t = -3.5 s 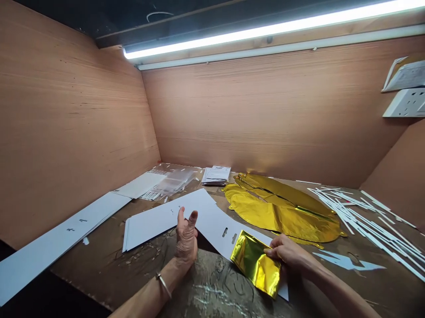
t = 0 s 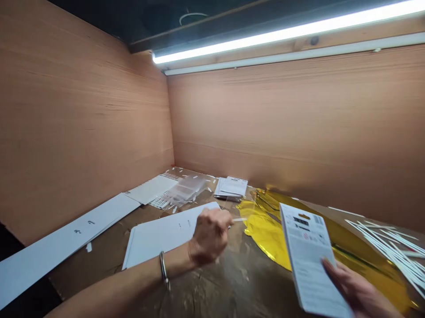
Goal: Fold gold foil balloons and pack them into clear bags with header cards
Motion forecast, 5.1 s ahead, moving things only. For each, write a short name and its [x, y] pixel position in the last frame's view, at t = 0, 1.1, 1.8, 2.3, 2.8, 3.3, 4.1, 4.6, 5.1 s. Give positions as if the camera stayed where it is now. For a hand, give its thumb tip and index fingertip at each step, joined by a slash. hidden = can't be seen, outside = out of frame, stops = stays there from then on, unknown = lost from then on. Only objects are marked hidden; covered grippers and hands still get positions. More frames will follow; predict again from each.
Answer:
white printed header card: [312, 261] [345, 243] outside outside outside outside [294, 288] [281, 272] [282, 272]
clear plastic bag: [237, 221] [293, 304] [269, 251] [277, 299] outside outside [294, 294] [285, 287] [285, 285]
left hand: [229, 221]/[232, 225] [292, 287]/[287, 294] [267, 269]/[265, 283] [271, 277]/[269, 289] [308, 303]/[311, 311] outside [289, 296]/[288, 291] outside/[286, 278] [281, 306]/[286, 286]
right hand: [319, 262]/[306, 257] [361, 252]/[351, 244] outside outside outside/[344, 302] outside [314, 314]/[306, 312] outside outside

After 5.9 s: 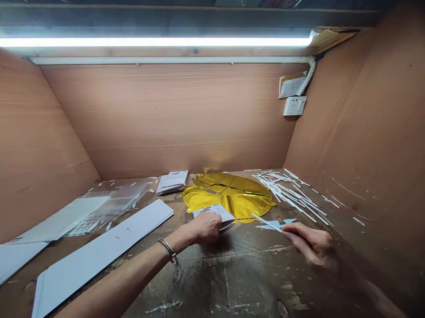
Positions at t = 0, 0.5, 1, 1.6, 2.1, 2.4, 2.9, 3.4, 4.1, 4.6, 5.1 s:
white printed header card: [214, 216] [216, 219] [214, 227] [213, 239] hidden hidden hidden [213, 243] [212, 252] [190, 223] [173, 174]
clear plastic bag: [216, 221] [218, 224] [218, 233] [218, 247] [217, 249] [216, 250] [215, 251] [216, 249] [212, 254] [191, 226] [174, 175]
white plastic straw: [270, 224] [243, 223] [243, 235] hidden hidden hidden hidden hidden hidden hidden hidden
left hand: [215, 228]/[215, 230] [219, 231]/[220, 232] [223, 247]/[224, 246] [229, 243]/[226, 226] unknown
right hand: [287, 233]/[282, 236] [254, 228]/[253, 237] [248, 241]/[246, 239] [241, 265]/[239, 266] [246, 266]/[248, 272] [249, 264]/[243, 262] [244, 272]/[238, 281] [322, 241]/[311, 231] [236, 257]/[237, 253] [212, 228]/[213, 216] [184, 175]/[185, 175]

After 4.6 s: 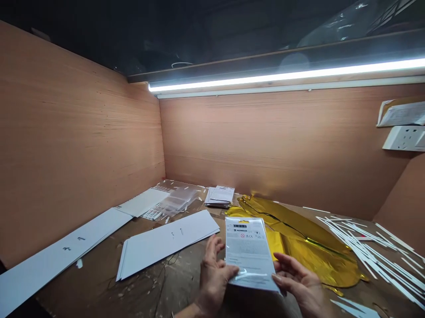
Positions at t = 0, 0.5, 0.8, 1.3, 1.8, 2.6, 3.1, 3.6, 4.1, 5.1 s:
white printed header card: [249, 253] [225, 189] [224, 191] [222, 196] [221, 194] stops
clear plastic bag: [249, 255] [225, 190] [224, 192] [222, 196] [221, 195] stops
gold foil balloon: [292, 249] [292, 249] [292, 249] [292, 249] [292, 249] [278, 251] [272, 246] [269, 247] [271, 245] [277, 241]
left hand: [234, 267]/[228, 243] [217, 193]/[217, 190] [220, 191]/[218, 192] [226, 197]/[223, 192] [225, 197]/[224, 193] [267, 206]/[265, 205] [314, 231]/[314, 231] [320, 248]/[319, 240] [309, 234]/[313, 240] [303, 212]/[306, 217]
right hand: [274, 270]/[273, 255] [234, 192]/[235, 193] [231, 196]/[229, 197] [228, 199]/[225, 197] [237, 201]/[237, 191] [324, 237]/[326, 245] [355, 229]/[357, 238] [344, 251]/[342, 255] [349, 233]/[360, 249] [348, 238]/[345, 241]

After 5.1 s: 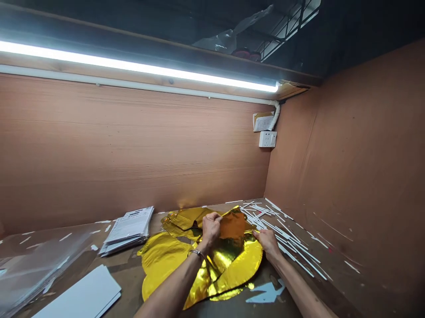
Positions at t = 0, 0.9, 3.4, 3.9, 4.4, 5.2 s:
gold foil balloon: [206, 256] [160, 251] [119, 230] outside outside outside
left hand: [221, 217]/[223, 221] [182, 180]/[189, 182] [133, 267]/[184, 258] [110, 267]/[119, 261] [117, 275]/[116, 276] outside
right hand: [253, 224]/[252, 227] [187, 170]/[196, 167] [162, 128]/[194, 123] unknown

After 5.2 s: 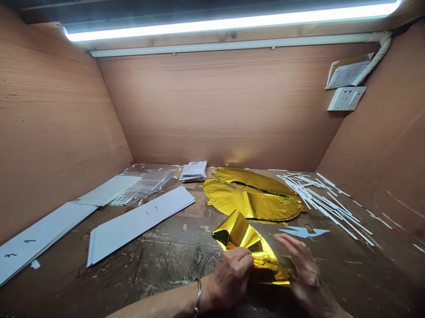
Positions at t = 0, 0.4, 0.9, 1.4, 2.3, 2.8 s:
gold foil balloon: [251, 250] [250, 249] [233, 239] [231, 238] [234, 229] [237, 232]
left hand: [250, 269]/[255, 275] [255, 315]/[248, 244] unknown
right hand: [280, 266]/[274, 244] [273, 269]/[263, 269] [237, 225]/[243, 231] [235, 225]/[236, 229] [247, 254]/[236, 244] [254, 249]/[244, 249]

